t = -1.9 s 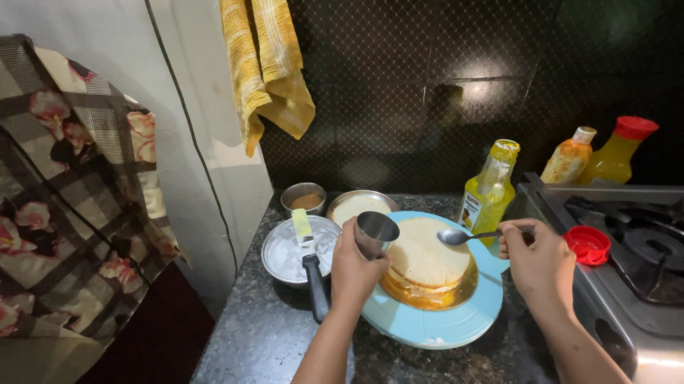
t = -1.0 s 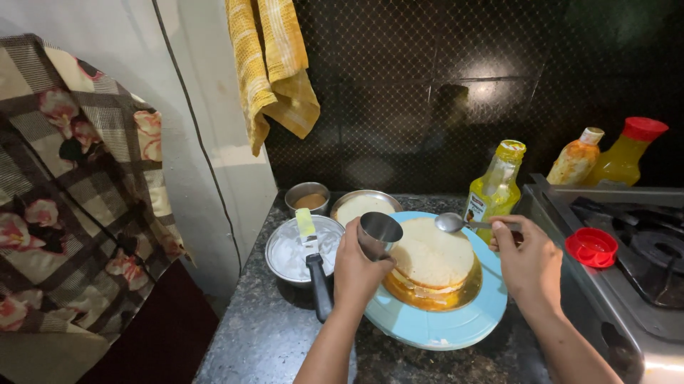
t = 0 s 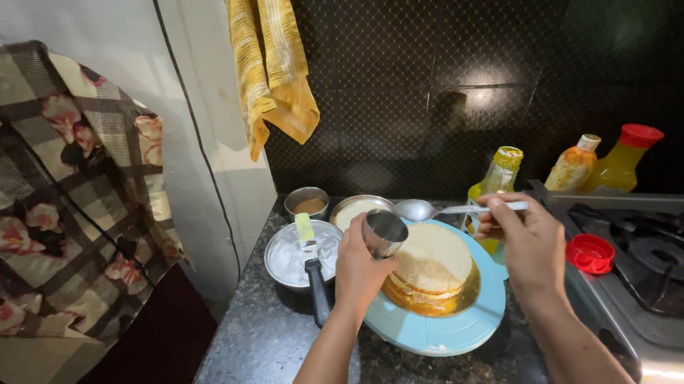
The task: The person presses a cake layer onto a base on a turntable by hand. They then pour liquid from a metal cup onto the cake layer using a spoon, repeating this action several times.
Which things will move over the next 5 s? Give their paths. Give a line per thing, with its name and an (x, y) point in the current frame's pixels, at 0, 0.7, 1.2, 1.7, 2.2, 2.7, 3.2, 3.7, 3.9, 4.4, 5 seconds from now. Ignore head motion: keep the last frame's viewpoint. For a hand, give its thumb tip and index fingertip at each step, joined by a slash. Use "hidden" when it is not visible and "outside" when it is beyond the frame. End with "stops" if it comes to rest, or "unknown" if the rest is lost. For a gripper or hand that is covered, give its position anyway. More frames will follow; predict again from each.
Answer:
small steel cup: (384, 233) (404, 221) (384, 228) (377, 233) (376, 233) (375, 233) (376, 235) stops
metal spoon: (454, 209) (446, 213) (473, 241) (468, 245) (472, 238) (470, 232) (463, 229) (464, 239) (464, 235) (474, 244) (475, 246)
left hand: (396, 261)/(366, 213) (406, 249)/(388, 200) (393, 261)/(365, 211) (390, 261)/(361, 217) (390, 262)/(362, 219) (391, 260)/(360, 218) (393, 263)/(361, 220) (395, 263)/(363, 220) (394, 266)/(361, 222) stops
right hand: (495, 200)/(483, 201) (476, 200)/(465, 203) (512, 229)/(501, 232) (503, 233)/(496, 237) (504, 227)/(498, 230) (497, 223)/(492, 225) (489, 220)/(485, 221) (496, 231)/(490, 232) (492, 229)/(489, 231) (509, 237)/(504, 239) (504, 242)/(502, 243)

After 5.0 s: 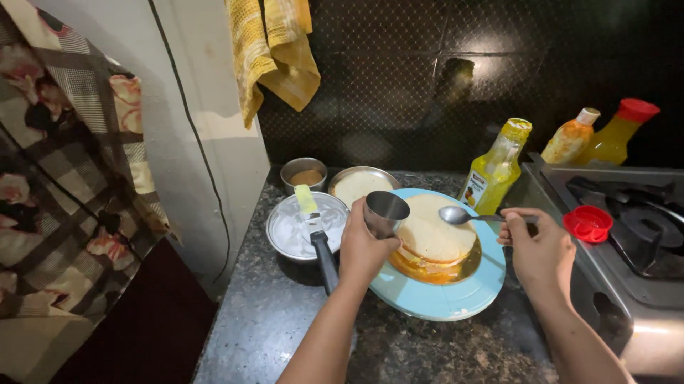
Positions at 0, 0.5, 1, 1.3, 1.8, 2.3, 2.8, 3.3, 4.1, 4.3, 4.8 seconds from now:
small steel cup: (385, 212) (385, 215) (386, 215) (390, 206) (410, 202) (395, 203) (387, 198) (380, 200) (379, 201) (382, 203) (385, 205)
metal spoon: (483, 218) (476, 205) (484, 199) (461, 186) (438, 198) (472, 191) (496, 224) (495, 220) (478, 220) (487, 213) (513, 226)
left hand: (400, 242)/(369, 198) (396, 245)/(369, 198) (398, 246)/(370, 199) (398, 234)/(374, 188) (406, 230)/(392, 181) (400, 231)/(377, 182) (399, 227)/(367, 179) (394, 228)/(365, 184) (397, 229)/(366, 187) (399, 229)/(369, 187) (403, 232)/(372, 190)
right hand: (512, 213)/(509, 215) (500, 208)/(498, 203) (514, 202)/(509, 199) (500, 172)/(491, 175) (437, 196)/(428, 200) (512, 176)/(500, 179) (536, 217)/(524, 218) (528, 214)/(520, 216) (513, 212)/(505, 215) (520, 207)/(513, 209) (550, 214)/(539, 217)

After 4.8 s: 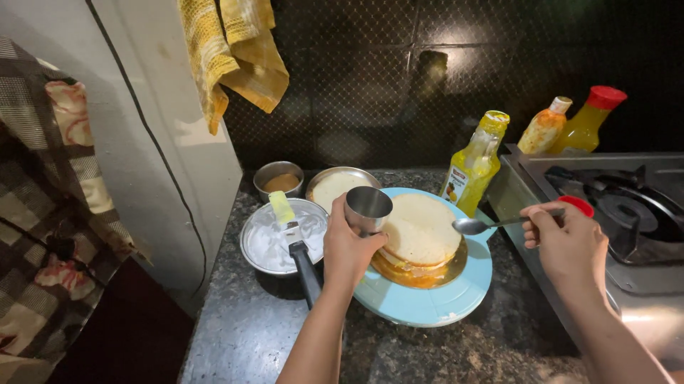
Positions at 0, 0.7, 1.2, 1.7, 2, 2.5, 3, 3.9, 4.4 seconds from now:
small steel cup: (367, 209) (367, 210) (367, 210) (367, 209) (367, 210) (367, 210) (367, 210) (396, 211) (370, 208)
metal spoon: (500, 223) (497, 239) (500, 225) (484, 222) (475, 216) (473, 215) (473, 218) (430, 212) (475, 215)
left hand: (387, 237)/(352, 194) (387, 238)/(351, 195) (387, 238)/(351, 194) (386, 239)/(351, 193) (385, 239)/(351, 193) (387, 239)/(352, 194) (385, 239)/(351, 193) (394, 237)/(380, 189) (377, 235)/(352, 190)
right hand: (537, 209)/(525, 212) (534, 217)/(522, 222) (537, 209)/(527, 213) (520, 212)/(512, 213) (512, 211)/(504, 210) (505, 212)/(498, 210) (508, 211)/(500, 212) (448, 202)/(436, 203) (515, 206)/(503, 206)

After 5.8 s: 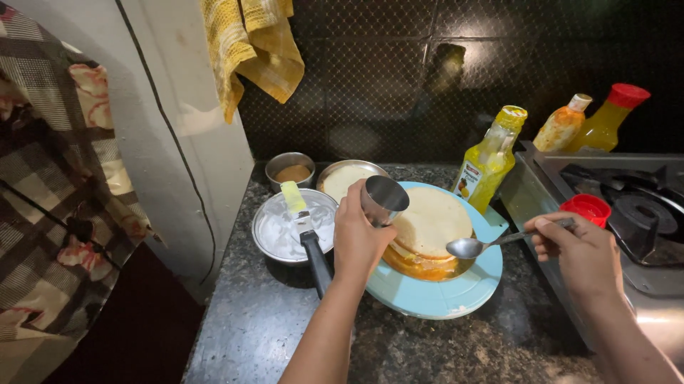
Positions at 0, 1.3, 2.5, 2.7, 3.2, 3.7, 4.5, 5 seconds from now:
metal spoon: (504, 239) (477, 235) (481, 217) (470, 230) (473, 228) (476, 181) (446, 201) (489, 216)
right hand: (542, 221)/(531, 225) (513, 216)/(503, 221) (520, 211)/(506, 210) (508, 220)/(495, 220) (512, 217)/(499, 218) (521, 176)/(509, 174) (488, 191)/(473, 191) (531, 209)/(518, 208)

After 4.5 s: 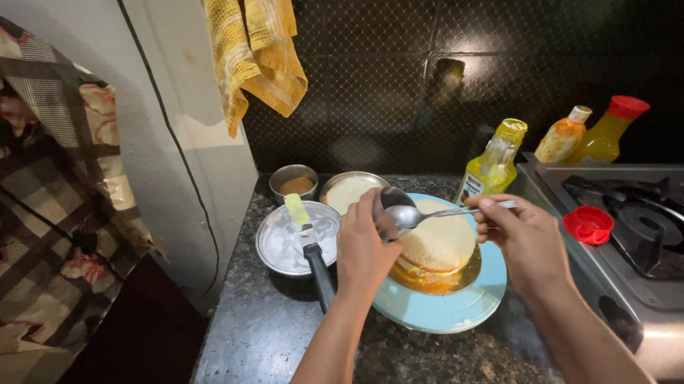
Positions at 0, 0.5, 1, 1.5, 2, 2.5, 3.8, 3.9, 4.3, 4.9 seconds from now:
small steel cup: (393, 212) (380, 209) (380, 211) (379, 208) (379, 207) (378, 208) (379, 207) (380, 206) (376, 206) (364, 206)
metal spoon: (447, 212) (490, 226) (484, 234) (478, 236) (478, 244) (471, 243) (524, 233) (522, 238) (503, 245) (473, 235)
left hand: (395, 236)/(375, 190) (389, 237)/(363, 190) (394, 240)/(361, 192) (393, 237)/(361, 189) (394, 238)/(362, 189) (393, 236)/(361, 189) (396, 234)/(363, 188) (396, 233)/(363, 187) (394, 233)/(356, 187) (383, 231)/(347, 189)
right hand: (487, 202)/(473, 203) (531, 220)/(518, 219) (521, 227)/(508, 227) (513, 228)/(502, 229) (515, 233)/(502, 235) (506, 232)/(493, 234) (563, 219)/(549, 223) (560, 221)/(549, 227) (539, 227)/(527, 230) (502, 218)/(493, 224)

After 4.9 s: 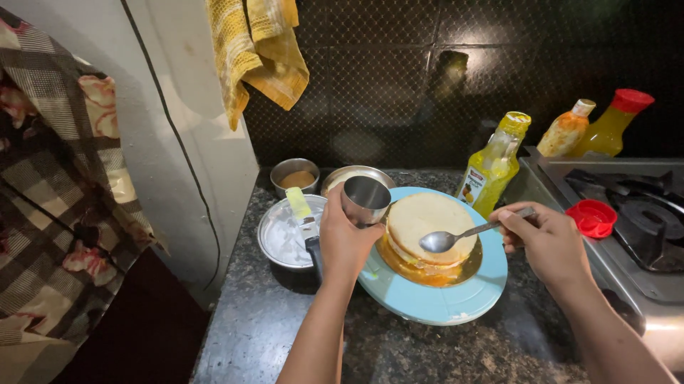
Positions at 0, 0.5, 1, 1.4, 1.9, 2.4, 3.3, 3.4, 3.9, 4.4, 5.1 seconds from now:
small steel cup: (364, 201) (362, 200) (364, 200) (365, 199) (365, 199) (366, 199) (371, 198) (372, 197) (372, 197) (378, 183) (399, 154)
metal spoon: (474, 230) (462, 212) (454, 217) (459, 228) (480, 224) (475, 229) (509, 233) (514, 232) (511, 214) (498, 168) (528, 117)
left hand: (383, 226)/(347, 183) (382, 228)/(347, 184) (382, 226)/(347, 184) (383, 225)/(348, 184) (384, 226)/(348, 183) (385, 227)/(350, 184) (390, 227)/(354, 182) (390, 227)/(355, 181) (389, 227)/(354, 181) (396, 213)/(362, 166) (418, 183)/(382, 129)
right hand: (504, 213)/(494, 219) (492, 203)/(485, 204) (485, 205)/(475, 208) (487, 214)/(480, 217) (515, 210)/(503, 214) (510, 216)/(497, 218) (544, 223)/(535, 225) (552, 221)/(541, 222) (546, 212)/(536, 207) (543, 153)/(528, 157) (577, 94)/(559, 104)

